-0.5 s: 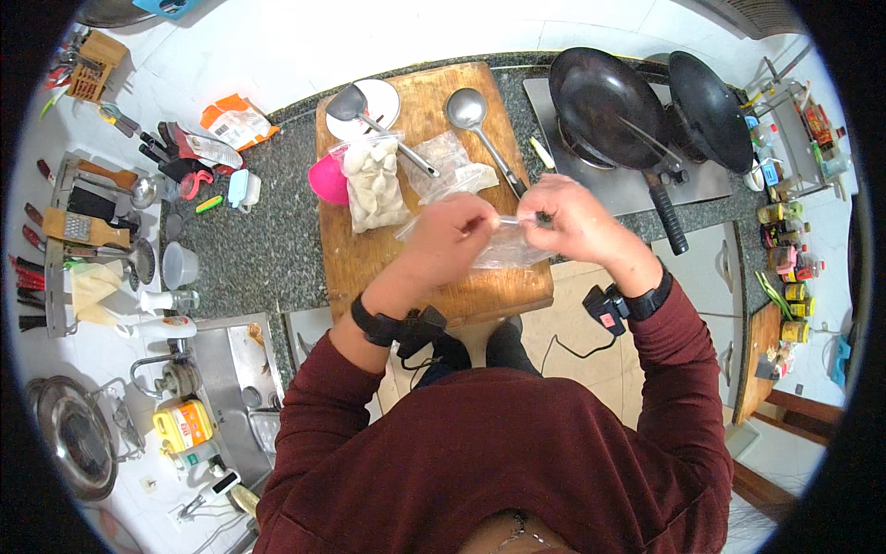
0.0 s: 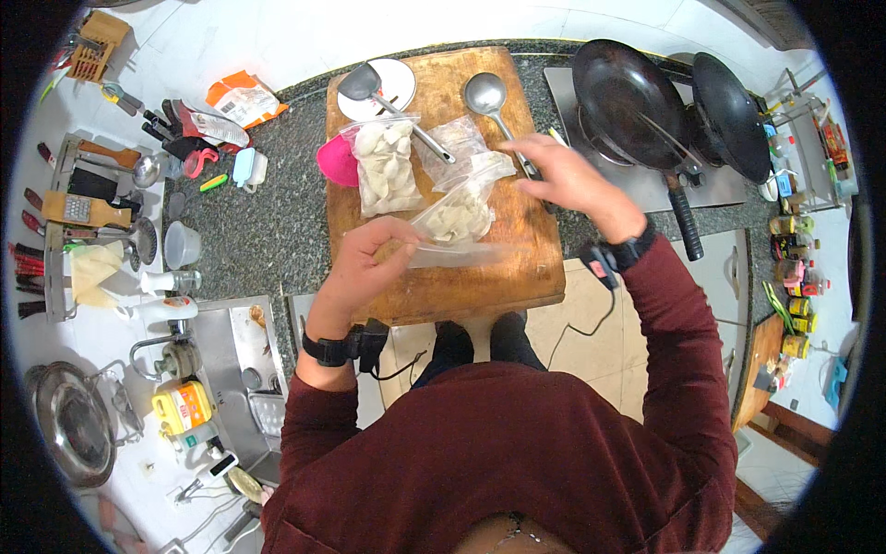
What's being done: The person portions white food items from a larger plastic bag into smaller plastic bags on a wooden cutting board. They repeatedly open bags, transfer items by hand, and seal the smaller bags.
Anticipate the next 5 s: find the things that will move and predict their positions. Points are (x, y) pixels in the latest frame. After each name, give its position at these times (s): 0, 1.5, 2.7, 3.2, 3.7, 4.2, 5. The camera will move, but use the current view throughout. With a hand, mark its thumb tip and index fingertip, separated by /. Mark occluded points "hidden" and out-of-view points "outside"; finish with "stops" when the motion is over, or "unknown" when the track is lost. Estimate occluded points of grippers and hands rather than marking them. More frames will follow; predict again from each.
empty clear zip bag: (450, 256) (463, 256) (416, 260) (415, 306) (435, 315) (394, 300) (492, 248)
empty clear zip bag: (453, 147) (574, 197) (493, 176) (501, 264) (494, 261) (475, 235) (417, 173)
left hand: (411, 245)/(413, 240) (492, 151)/(491, 152) (408, 179)/(405, 180) (448, 230)/(445, 223) (469, 226)/(463, 219) (390, 205)/(387, 202) (351, 139)/(355, 111)
right hand: (528, 179)/(514, 152) (632, 146)/(600, 139) (558, 221)/(578, 232) (508, 234)/(508, 228) (490, 237)/(494, 230) (590, 196)/(586, 190) (518, 189)/(498, 179)

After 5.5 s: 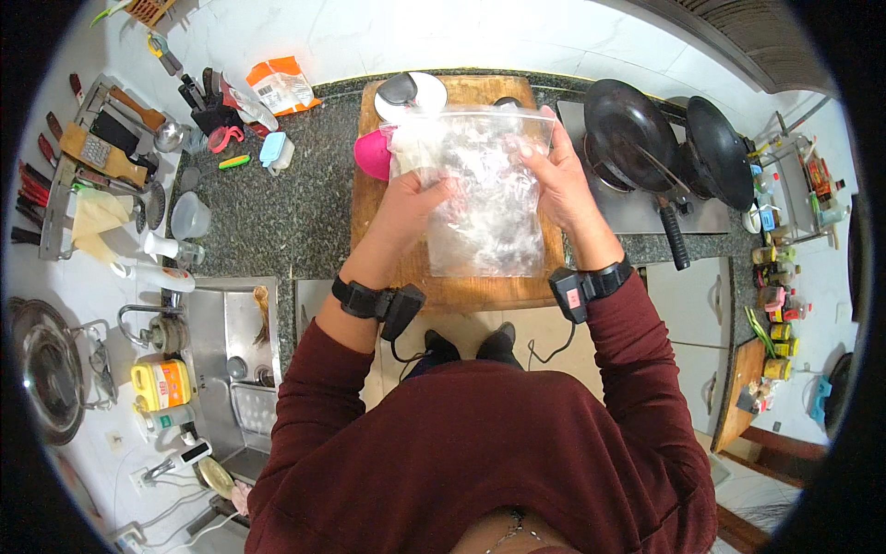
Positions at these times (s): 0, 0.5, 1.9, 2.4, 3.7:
empty clear zip bag: (485, 201) (487, 235) (478, 204) (525, 214) (500, 227)
empty clear zip bag: (468, 173) (482, 219) (478, 194) (523, 208) (499, 222)
large plastic bag of white dumplings: (410, 150) (410, 150) (423, 165) (420, 164) (434, 195)
left hand: (452, 182)/(458, 174) (446, 215)/(455, 214) (402, 127)/(404, 123) (395, 125)/(396, 124) (411, 183)/(416, 181)
right hand: (520, 147)/(513, 128) (531, 202)/(520, 197) (508, 205)/(506, 192) (551, 208)/(545, 193) (505, 192)/(503, 194)

